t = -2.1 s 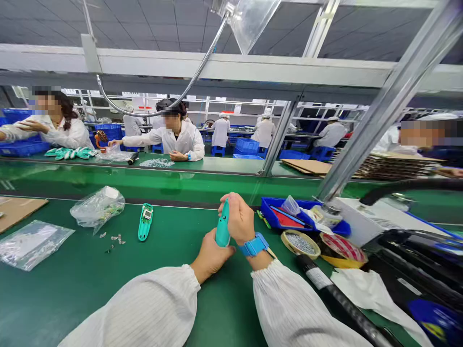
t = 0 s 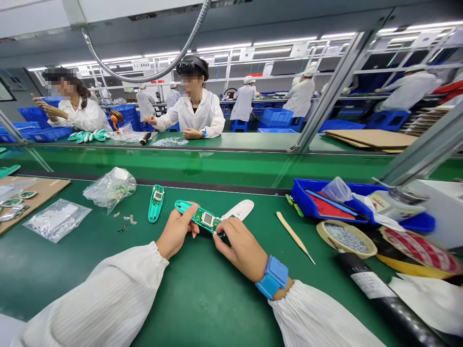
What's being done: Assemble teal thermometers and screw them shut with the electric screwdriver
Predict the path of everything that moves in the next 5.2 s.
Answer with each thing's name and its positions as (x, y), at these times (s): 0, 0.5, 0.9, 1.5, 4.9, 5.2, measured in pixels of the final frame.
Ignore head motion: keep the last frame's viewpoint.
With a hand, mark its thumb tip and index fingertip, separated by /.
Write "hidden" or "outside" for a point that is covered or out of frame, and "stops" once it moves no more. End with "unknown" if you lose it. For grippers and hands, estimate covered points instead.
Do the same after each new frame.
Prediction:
teal thermometer body with circuit board: (200, 217) (202, 218) (200, 220) (192, 233) (197, 240) (197, 239)
left hand: (200, 204)/(198, 208) (204, 207)/(202, 208) (200, 207)/(198, 208) (191, 224)/(183, 222) (76, 222)/(72, 219) (70, 223)/(72, 223)
right hand: (219, 233)/(217, 237) (220, 237)/(218, 240) (228, 227)/(228, 230) (286, 207)/(279, 200) (217, 251)/(211, 227) (217, 246)/(211, 231)

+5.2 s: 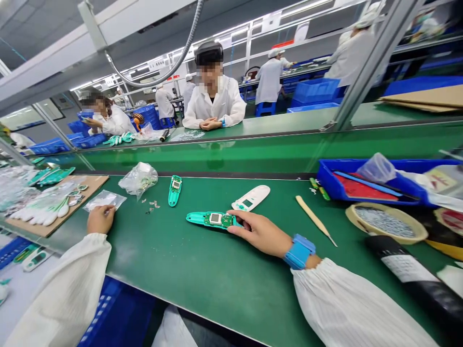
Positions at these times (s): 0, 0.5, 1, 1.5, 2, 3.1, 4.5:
tiny white part: hidden hidden hidden (151, 212) (194, 217) (235, 208) (232, 217)
left hand: (112, 208)/(114, 208) (112, 209)/(113, 208) (113, 204)/(114, 203) (150, 216)/(144, 212) (192, 219)/(187, 213) (229, 210)/(231, 202) (232, 212)/(230, 210)
right hand: (229, 226)/(225, 214) (232, 228)/(228, 218) (231, 226)/(227, 215) (229, 226)/(227, 213) (231, 224)/(226, 208) (237, 212)/(238, 213) (236, 216)/(235, 218)

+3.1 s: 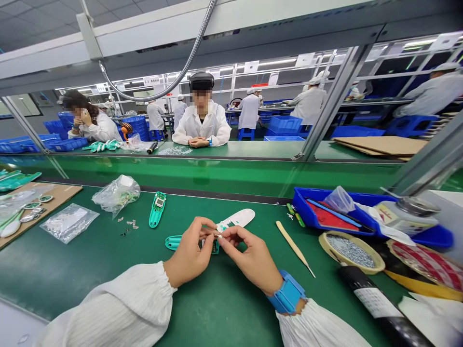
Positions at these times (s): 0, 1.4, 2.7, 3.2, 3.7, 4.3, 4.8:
teal thermometer body with circuit board: (192, 244) (197, 240) (202, 240) (201, 242) (208, 245) (214, 246) (212, 250)
tiny white part: (218, 234) (215, 244) (216, 241) (223, 235) (221, 234) (225, 233) hidden
left hand: (213, 236)/(215, 227) (215, 238)/(213, 235) (226, 248)/(214, 236) (224, 246)/(213, 236) (229, 250)/(221, 238) (229, 246)/(223, 238) unknown

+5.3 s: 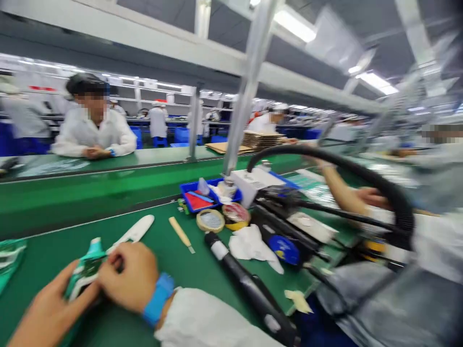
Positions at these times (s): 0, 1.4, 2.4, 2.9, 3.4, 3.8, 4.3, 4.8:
teal thermometer body with circuit board: (83, 287) (68, 284) (66, 288) (68, 287) (72, 285) (73, 285) (66, 291) (65, 291)
tiny white part: hidden (87, 267) (87, 267) (92, 263) (95, 266) (96, 264) (92, 269) (89, 271)
left hand: (104, 269)/(102, 259) (83, 277)/(87, 263) (85, 278)/(84, 272) (86, 276)/(89, 268) (87, 280)/(94, 263) (87, 281)/(93, 268) (82, 288)/(89, 270) (83, 284)/(90, 271)
right hand: (105, 265)/(106, 269) (83, 267)/(92, 274) (83, 267)/(93, 275) (91, 263)/(94, 273) (95, 264)/(98, 272) (95, 262)/(101, 269) (90, 265)/(89, 274) (88, 268)/(88, 277)

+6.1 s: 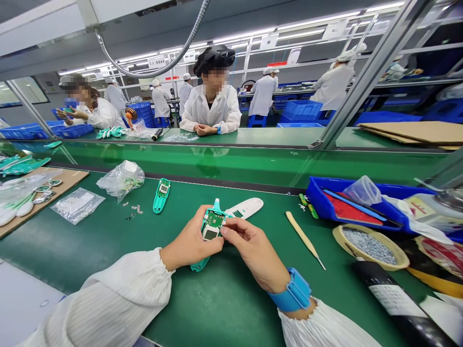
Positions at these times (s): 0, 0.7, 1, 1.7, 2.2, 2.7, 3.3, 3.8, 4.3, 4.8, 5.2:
teal thermometer body with circuit board: (208, 235) (210, 238) (206, 236) (206, 233) (208, 234) (208, 234) (205, 236) (201, 240) (205, 250) (230, 265) (225, 262)
pointed tool with beige handle: (304, 238) (304, 238) (304, 238) (304, 238) (304, 238) (304, 238) (304, 238) (304, 238) (308, 239) (313, 239) (312, 271)
left hand: (224, 239)/(222, 217) (225, 242)/(222, 218) (223, 240)/(220, 222) (216, 236)/(221, 224) (217, 237)/(221, 225) (218, 238)/(221, 226) (218, 238)/(219, 226) (219, 234)/(215, 225) (227, 261)/(221, 238) (240, 278)/(247, 254) (250, 286)/(249, 254)
right hand: (221, 227)/(219, 224) (219, 229)/(219, 229) (218, 230)/(216, 230) (223, 228)/(220, 234) (224, 228)/(220, 235) (224, 229)/(221, 234) (222, 224)/(219, 232) (221, 223)/(215, 231) (262, 217)/(259, 212) (306, 235)/(314, 238) (308, 278)/(306, 281)

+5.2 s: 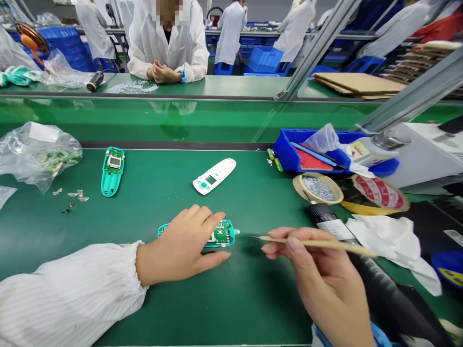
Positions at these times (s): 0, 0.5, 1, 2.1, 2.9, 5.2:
teal thermometer body with circuit board: (201, 234) (201, 234) (201, 235) (201, 233) (170, 193) hidden
white thermometer front cover: (214, 176) (214, 176) (214, 176) (214, 176) (240, 204) hidden
pointed tool with beige handle: (307, 243) (293, 254) (290, 251) (286, 212) hidden (428, 304)
left hand: (228, 253)/(226, 219) (226, 249)/(227, 219) (225, 252)/(225, 220) (208, 245)/(217, 216) (193, 200)/(182, 178) unknown
right hand: (289, 238)/(285, 239) (276, 247)/(267, 252) (265, 244)/(255, 244) (292, 212)/(274, 202) (245, 208)/(245, 200) unknown

